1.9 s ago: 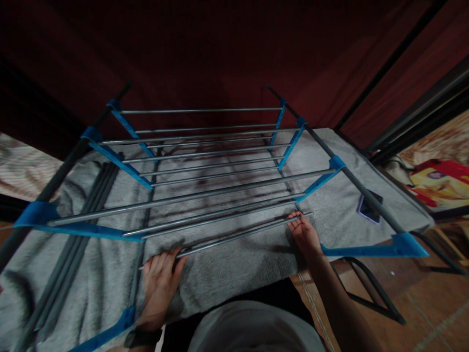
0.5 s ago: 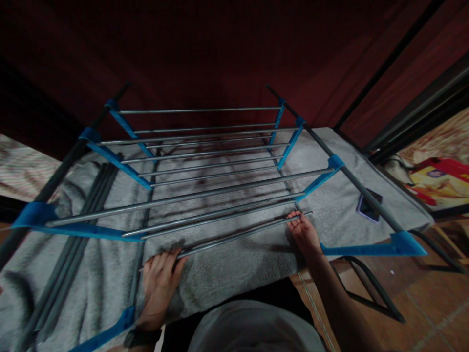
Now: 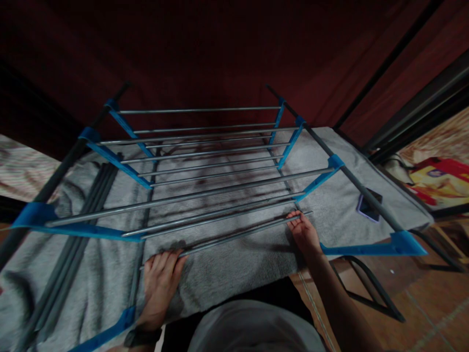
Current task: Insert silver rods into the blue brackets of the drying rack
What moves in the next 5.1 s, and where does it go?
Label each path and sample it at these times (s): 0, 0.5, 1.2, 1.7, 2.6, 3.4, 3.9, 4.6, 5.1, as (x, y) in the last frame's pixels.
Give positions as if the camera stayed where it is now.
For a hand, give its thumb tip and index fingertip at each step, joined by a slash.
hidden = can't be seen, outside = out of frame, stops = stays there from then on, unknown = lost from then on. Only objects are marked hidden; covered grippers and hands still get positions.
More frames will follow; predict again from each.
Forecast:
right hand: (300, 213)/(299, 213) (300, 213)/(299, 213) (301, 214)/(298, 213) (300, 213)/(298, 213) (309, 211)/(302, 211) (310, 211)/(303, 215) (311, 213)/(303, 217) (305, 212)/(300, 213) (294, 214)/(291, 213)

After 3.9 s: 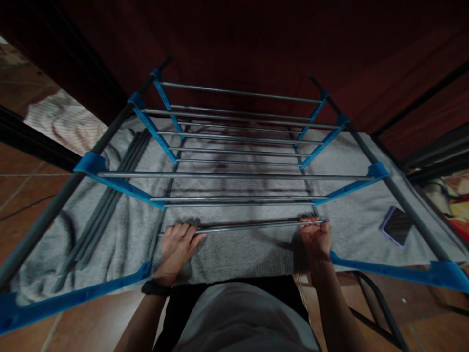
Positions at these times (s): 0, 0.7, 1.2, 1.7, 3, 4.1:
left hand: (203, 235)/(198, 233) (199, 233)/(197, 229) (196, 232)/(196, 229) (197, 231)/(199, 227) (215, 227)/(224, 220) (215, 226)/(223, 220)
right hand: (328, 219)/(320, 221) (322, 216)/(316, 217) (311, 216)/(308, 214) (291, 220)/(289, 215) (282, 216)/(281, 216) (283, 215)/(283, 216)

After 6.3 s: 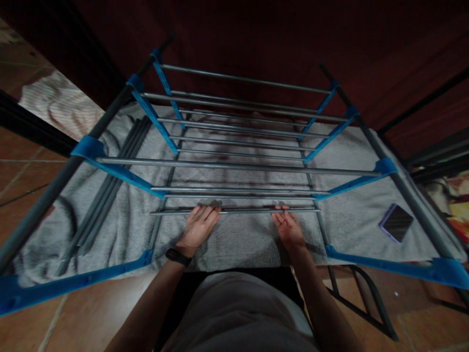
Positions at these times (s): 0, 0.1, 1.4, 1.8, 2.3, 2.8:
silver metal rod: (237, 211) (237, 211) (239, 210) (247, 209) (255, 209) (253, 213)
left hand: (217, 217)/(221, 211) (214, 217)/(221, 211) (212, 214)/(216, 208) (196, 212)/(200, 206) (181, 211)/(183, 205) (180, 218)/(176, 212)
right hand: (285, 212)/(285, 210) (285, 211)/(286, 211) (294, 209)/(292, 207) (306, 208)/(303, 205) (324, 208)/(317, 203) (322, 207)/(316, 205)

